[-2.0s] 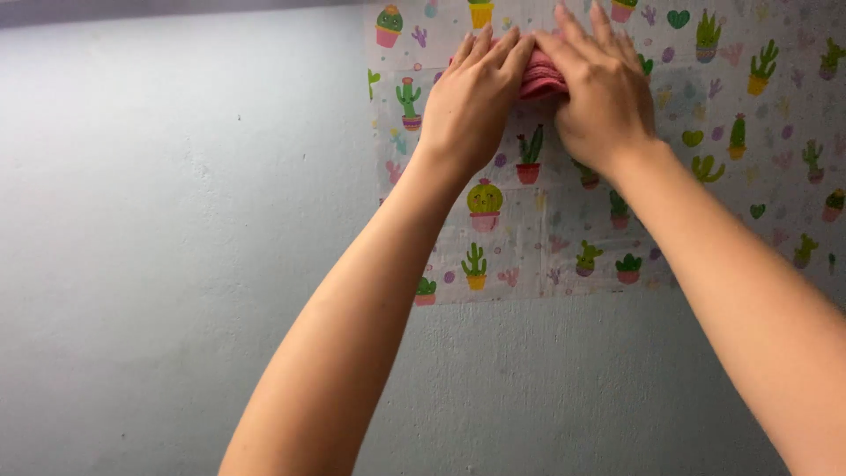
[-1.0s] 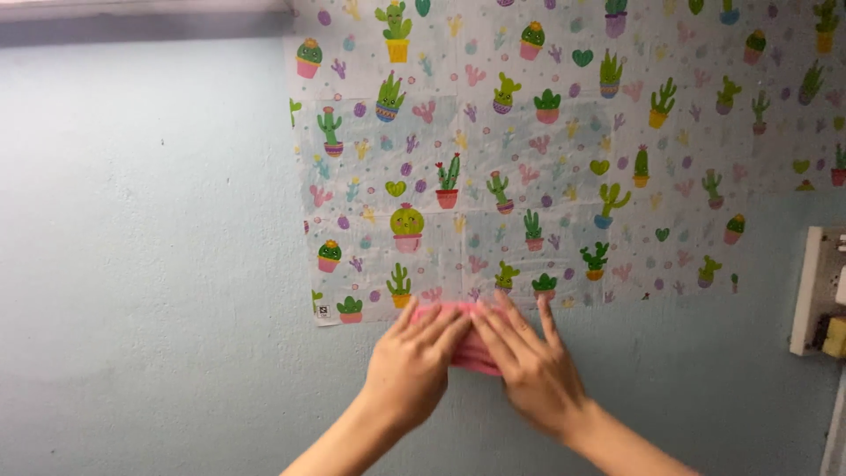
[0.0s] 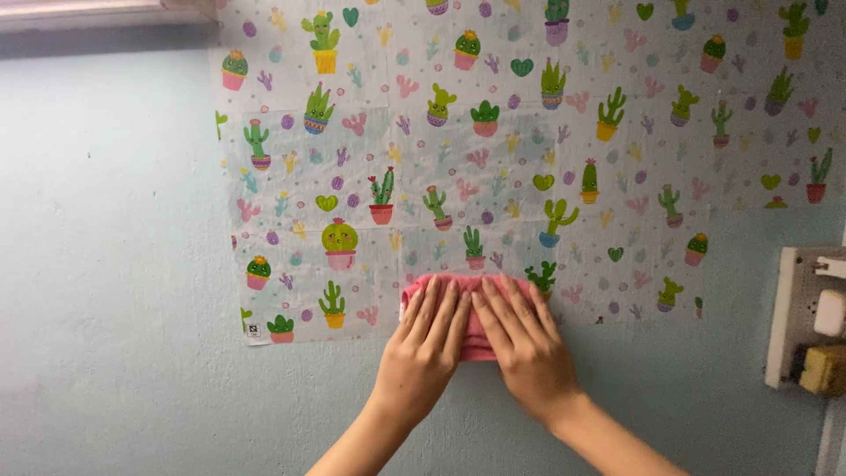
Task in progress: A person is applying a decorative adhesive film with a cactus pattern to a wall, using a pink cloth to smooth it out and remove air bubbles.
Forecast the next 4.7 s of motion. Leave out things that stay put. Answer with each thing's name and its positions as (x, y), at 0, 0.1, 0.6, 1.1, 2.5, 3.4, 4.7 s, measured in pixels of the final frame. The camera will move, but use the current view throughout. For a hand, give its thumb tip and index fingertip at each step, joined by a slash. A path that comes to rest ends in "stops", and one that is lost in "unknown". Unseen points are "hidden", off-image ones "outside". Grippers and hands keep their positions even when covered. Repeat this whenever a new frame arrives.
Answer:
pink cloth: (471, 317) (475, 343) (531, 103) (544, 264) (616, 350) (666, 197) (756, 115)
left hand: (453, 324)/(468, 294) (455, 348)/(472, 320) (504, 115)/(523, 69) (525, 266)/(544, 241) (598, 359)/(614, 327) (641, 187)/(675, 165) (730, 115)/(773, 89)
right hand: (499, 328)/(476, 295) (506, 350)/(481, 320) (580, 133)/(537, 77) (564, 276)/(546, 246) (659, 359)/(623, 326) (693, 228)/(674, 179) (790, 144)/(756, 92)

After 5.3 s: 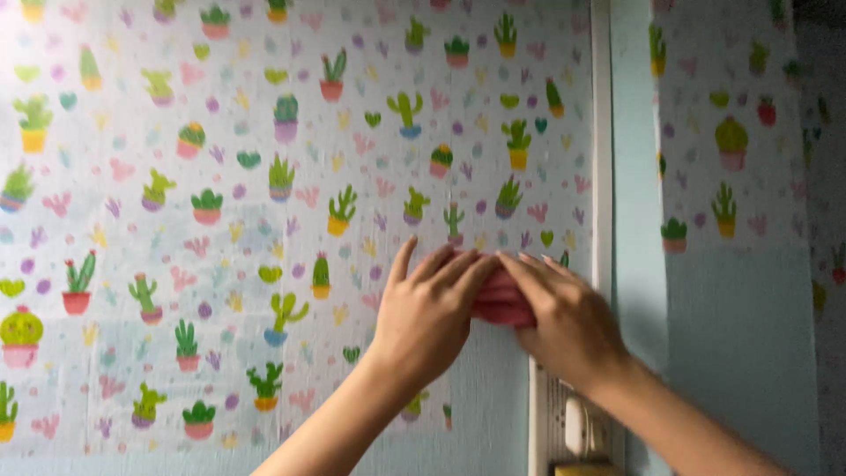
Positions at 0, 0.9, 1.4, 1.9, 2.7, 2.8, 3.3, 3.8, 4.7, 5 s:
pink cloth: (494, 291) (529, 113) (524, 304) (544, 18) (493, 64) (477, 104) (450, 237) (570, 41) (484, 139) (461, 280)
left hand: (466, 294)/(494, 257) (438, 183)/(436, 143) (436, 153)/(430, 110) (419, 157)/(416, 109) (398, 137)/(398, 94) (379, 122)/(376, 82) (362, 128)/(356, 88) (392, 141)/(392, 101) (363, 125)/(367, 90) (388, 137)/(380, 96)
right hand: (519, 316)/(499, 260) (542, 130)/(526, 97) (555, 324)/(512, 279) (582, 42)/outside (497, 88)/(501, 70) (473, 137)/(474, 112) (418, 272)/(423, 231) (561, 68)/(571, 1) (481, 169)/(456, 114) (434, 311)/(420, 257)

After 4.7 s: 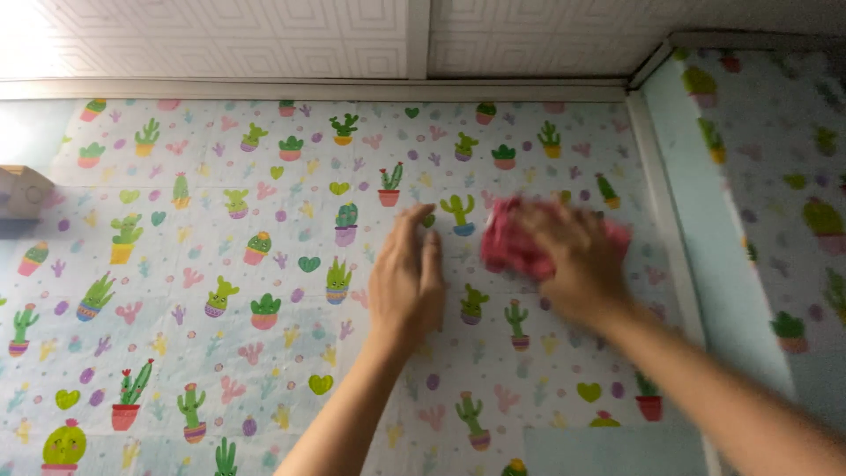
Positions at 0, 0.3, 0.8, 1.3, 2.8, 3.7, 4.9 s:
pink cloth: (545, 239) (539, 394) (600, 145) (518, 130) outside outside (493, 241)
left hand: (431, 235)/(432, 203) (453, 244)/(443, 206) (466, 271)/(465, 222) (419, 241)/(411, 200) (507, 261)/(492, 214) (512, 335)/(523, 280) (373, 354)/(373, 285)
right hand: (543, 268)/(514, 218) (509, 432)/(492, 367) (598, 166)/(605, 131) (512, 147)/(509, 128) outside/(400, 467) outside/(400, 467) (482, 253)/(489, 241)

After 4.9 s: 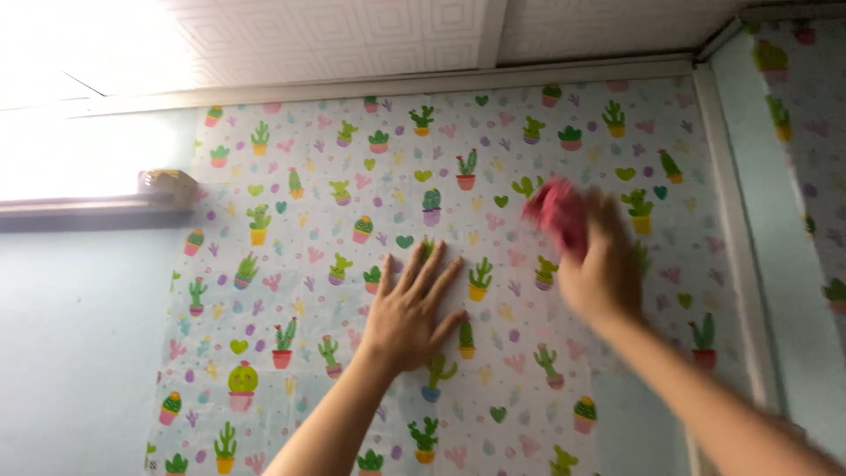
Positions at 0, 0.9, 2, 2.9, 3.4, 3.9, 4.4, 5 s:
pink cloth: (566, 219) (494, 170) (530, 115) (428, 268) (503, 252) (561, 183) (413, 125) (330, 305)
left hand: (467, 312)/(461, 257) (445, 293)/(456, 269) (387, 206)/(369, 239) (366, 220)/(368, 252) (314, 234)/(319, 249) (232, 243)/(243, 227) (215, 259)/(224, 224) (217, 259)/(224, 224)
right hand: (555, 230)/(562, 219) (472, 180)/(470, 135) (507, 134)/(523, 106) (424, 294)/(386, 249) (504, 230)/(491, 225) (545, 183)/(557, 174) (392, 129)/(399, 85) (340, 330)/(291, 296)

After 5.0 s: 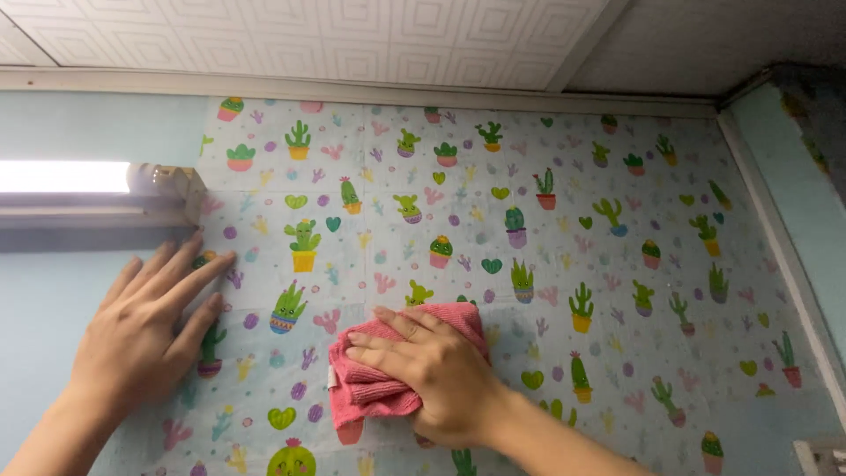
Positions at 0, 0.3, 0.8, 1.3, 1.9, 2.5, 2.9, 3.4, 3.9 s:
pink cloth: (403, 360) (476, 186) (379, 140) (340, 308) (331, 138) (284, 185) (248, 273) outside (265, 467)
left hand: (218, 304)/(229, 254) (202, 303)/(220, 256) (204, 301)/(221, 254) (203, 303)/(220, 257) (190, 302)/(207, 258) (121, 281)/(167, 269) (68, 282)/(103, 268) (74, 281)/(115, 276) (148, 260)/(188, 257)
right hand: (418, 395)/(348, 352) (482, 194)/(464, 150) (358, 151)/(359, 101) (321, 330)/(282, 304) (306, 148)/(300, 95) (252, 208)/(230, 178) (251, 302)/(170, 264) outside (264, 462)/(206, 439)

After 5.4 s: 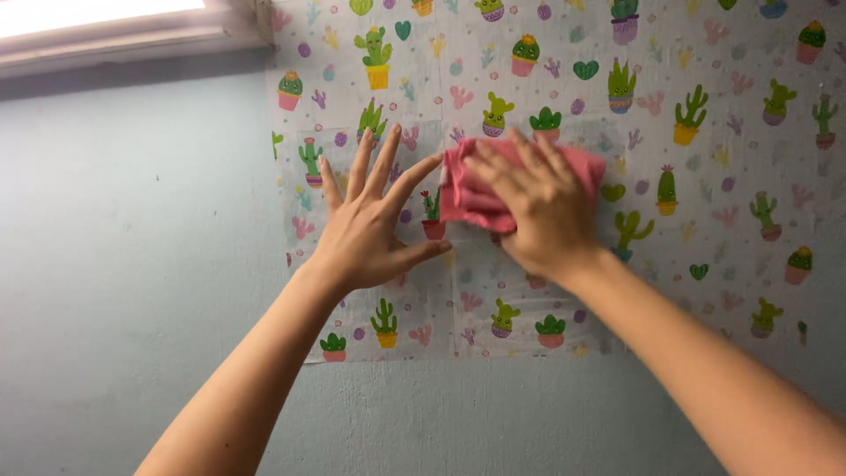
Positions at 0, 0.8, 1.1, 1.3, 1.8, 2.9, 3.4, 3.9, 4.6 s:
pink cloth: (516, 184) (566, 80) (519, 297) (510, 408) (603, 111) (649, 222) (638, 413) (743, 119) (778, 231)
left hand: (451, 247)/(438, 156) (462, 250)/(415, 117) (465, 254)/(418, 119) (463, 249)/(417, 120) (465, 248)/(411, 117) (461, 247)/(409, 122) (472, 248)/(421, 130) (631, 249)/(630, 146) (635, 229)/(595, 130)
right hand: (473, 204)/(465, 158) (583, 99)/(551, 41) (509, 315)/(464, 283) (504, 438)/(459, 413) (610, 133)/(558, 84) (624, 224)/(595, 199) (609, 435)/(596, 409) (731, 145)/(708, 75) (814, 263)/(824, 192)

